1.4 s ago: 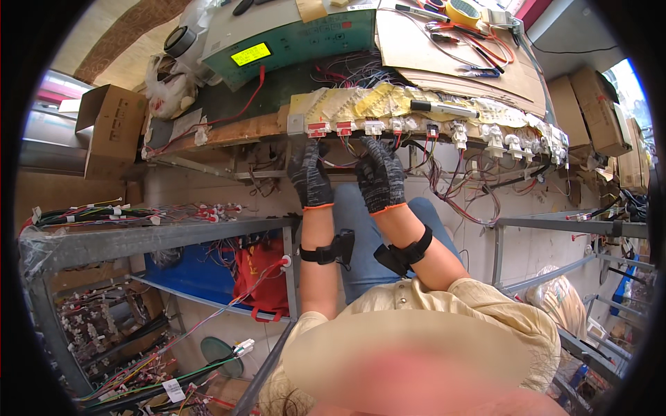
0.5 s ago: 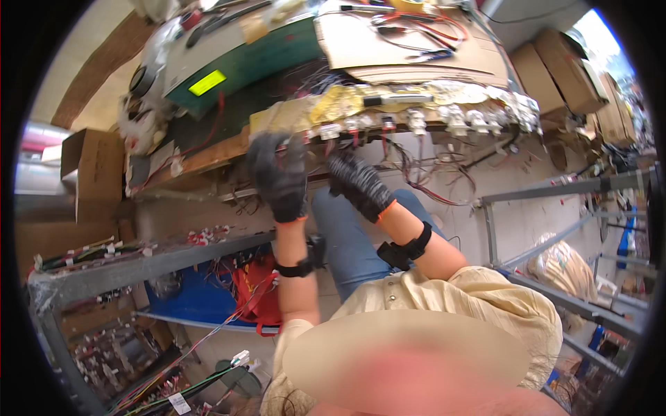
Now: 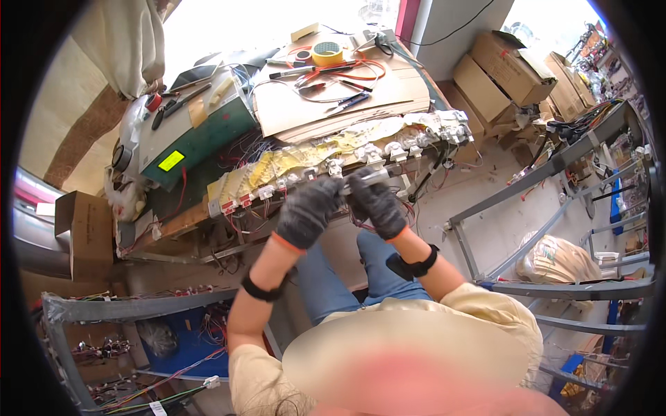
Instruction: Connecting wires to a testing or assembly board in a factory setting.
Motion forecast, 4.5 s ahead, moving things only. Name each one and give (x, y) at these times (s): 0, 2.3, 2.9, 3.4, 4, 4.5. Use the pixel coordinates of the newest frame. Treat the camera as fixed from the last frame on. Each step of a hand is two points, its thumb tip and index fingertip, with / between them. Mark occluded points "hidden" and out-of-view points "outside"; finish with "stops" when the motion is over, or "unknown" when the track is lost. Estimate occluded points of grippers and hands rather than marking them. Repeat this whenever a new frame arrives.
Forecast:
black and white marker pen: (363, 182) (308, 117) stops
multicolored wire harness: (375, 224) (392, 244) (337, 224) (373, 292) (391, 304) (382, 291)
left hand: (335, 189)/(333, 185) (343, 333)/(341, 321) (339, 276)/(334, 261) (375, 346)/(366, 342) (369, 348)/(358, 345) (345, 308)/(326, 306)
right hand: (349, 187)/(343, 190) (356, 344)/(340, 339) (422, 115)/(427, 111) (410, 170)/(413, 154) (472, 143)/(475, 143) (450, 146)/(457, 139)

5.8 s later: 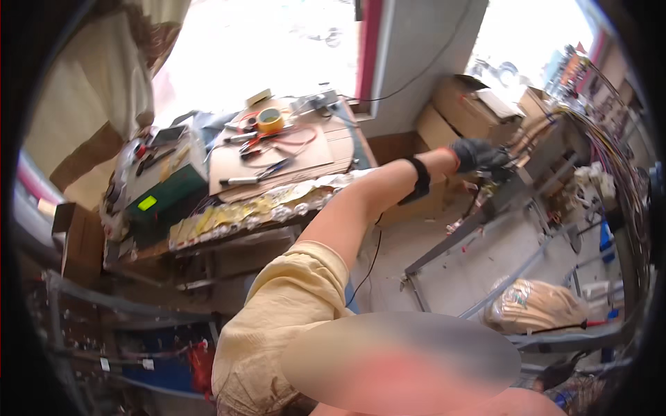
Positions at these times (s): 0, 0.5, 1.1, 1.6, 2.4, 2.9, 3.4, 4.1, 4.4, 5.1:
multicolored wire harness: hidden hidden hidden (253, 376) (293, 323) (280, 306) (260, 345) (229, 346) (224, 329) (230, 333)
left hand: (496, 168)/(494, 151) (109, 386)/(98, 375) unknown
right hand: (447, 279)/(452, 269) (363, 254)/(361, 249) (360, 245)/(360, 242) (231, 337)/(221, 352) (464, 234)/(441, 230) (384, 292)/(390, 284) (264, 349)/(261, 345) (207, 283)/(194, 266) (192, 254)/(195, 255) (211, 265)/(205, 255)

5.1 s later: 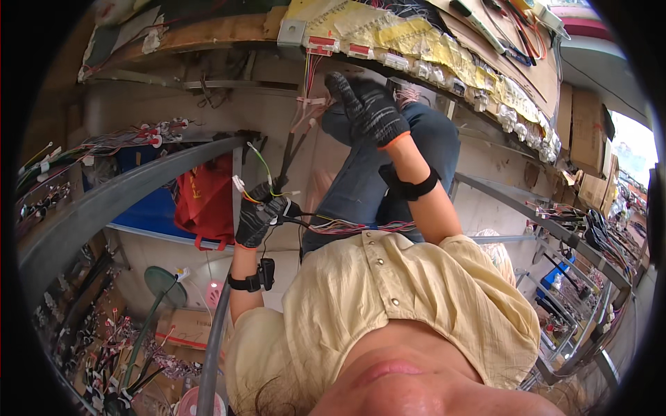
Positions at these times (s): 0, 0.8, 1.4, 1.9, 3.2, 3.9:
multicolored wire harness: (333, 224) (354, 216) (363, 218) (367, 215) (374, 205) (419, 199)
left hand: (272, 201)/(277, 186) (313, 177)/(315, 161) (314, 175)/(317, 156) (320, 170)/(325, 151) (293, 165)/(309, 162) (408, 161)/(410, 136)
right hand: (333, 98)/(329, 77) (348, 72)/(344, 72) (385, 100)/(375, 78) (384, 80)/(377, 82) (401, 89)/(388, 84) (433, 106)/(422, 103)

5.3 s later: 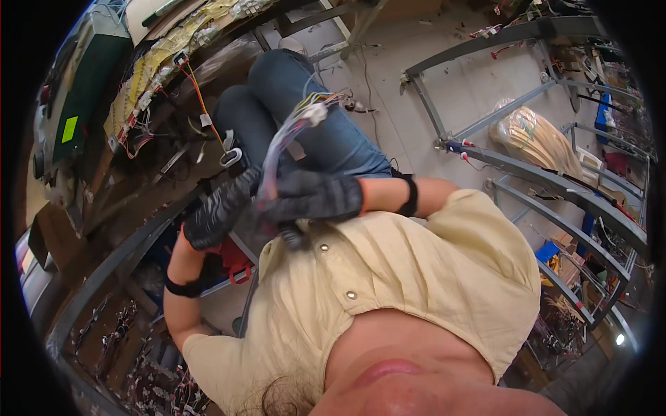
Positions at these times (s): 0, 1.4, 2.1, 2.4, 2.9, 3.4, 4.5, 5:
multicolored wire harness: (273, 172) (258, 133) (257, 122) (250, 128) (265, 136) (253, 106) (222, 98) (219, 86)
left hand: (262, 192)/(271, 181) (225, 72)/(243, 66) (238, 77)/(237, 56) (220, 62)/(235, 57) (211, 56)/(236, 51) (198, 59)/(219, 55) (320, 84)/(309, 72) (308, 68)/(308, 59)
right hand: (282, 215)/(263, 218) (288, 45)/(285, 28) (253, 34)/(268, 13) (256, 49)/(268, 29) (360, 46)/(348, 47) (381, 51)/(360, 45) (336, 46)/(339, 49) (350, 17)/(349, 7)

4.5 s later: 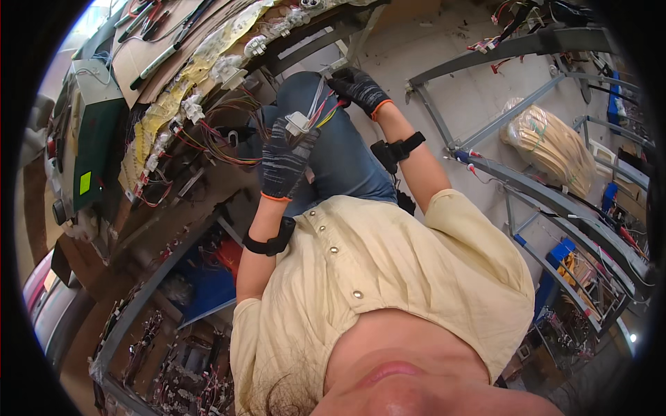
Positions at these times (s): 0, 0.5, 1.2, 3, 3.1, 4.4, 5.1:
multicolored wire harness: (224, 152) (217, 151) (221, 148) (264, 128) (262, 131) (255, 129) (261, 122)
left hand: (313, 135)/(302, 121) (296, 128)/(297, 115) (288, 80)/(291, 67) (374, 105)/(376, 101) (371, 111)/(374, 105) (399, 109)/(398, 95) (347, 98)/(352, 88)
right hand: (329, 82)/(333, 82) (336, 57)/(335, 42) (295, 53)/(303, 36) (377, 125)/(375, 111) (382, 128)/(377, 116) (411, 13)/(403, 3) (392, 7)/(393, 2)

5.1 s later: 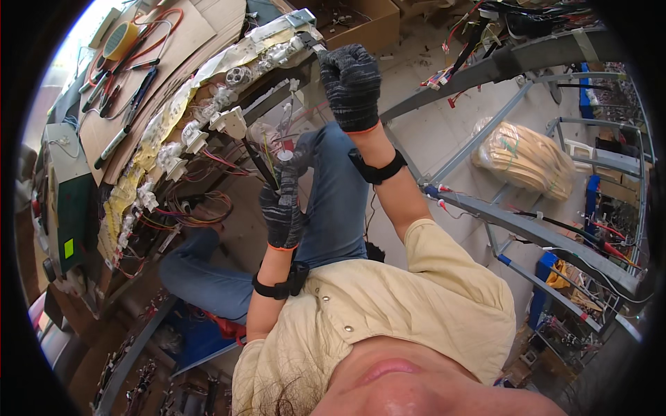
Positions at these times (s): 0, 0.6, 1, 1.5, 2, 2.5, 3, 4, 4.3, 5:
multicolored wire harness: (206, 210) (204, 211) (200, 213) (202, 212) (201, 214) (201, 214) (198, 212) (203, 217) (200, 219) (192, 218)
left hand: (289, 173)/(294, 160) (296, 170)/(302, 157) (283, 164)/(291, 151) (283, 158)/(298, 155) (288, 139)/(298, 130) (285, 137)/(288, 124) (280, 139)/(285, 127) (274, 155)/(272, 143) (285, 172)/(274, 152) (261, 156)/(249, 136)
right hand: (325, 64)/(325, 59) (288, 96)/(280, 85) (290, 86)/(279, 80) (292, 84)/(284, 78) (279, 79)/(274, 80) (282, 75)/(281, 78) (282, 74)/(279, 75) (293, 69)/(289, 73) (312, 78)/(316, 73) (244, 106)/(245, 108)

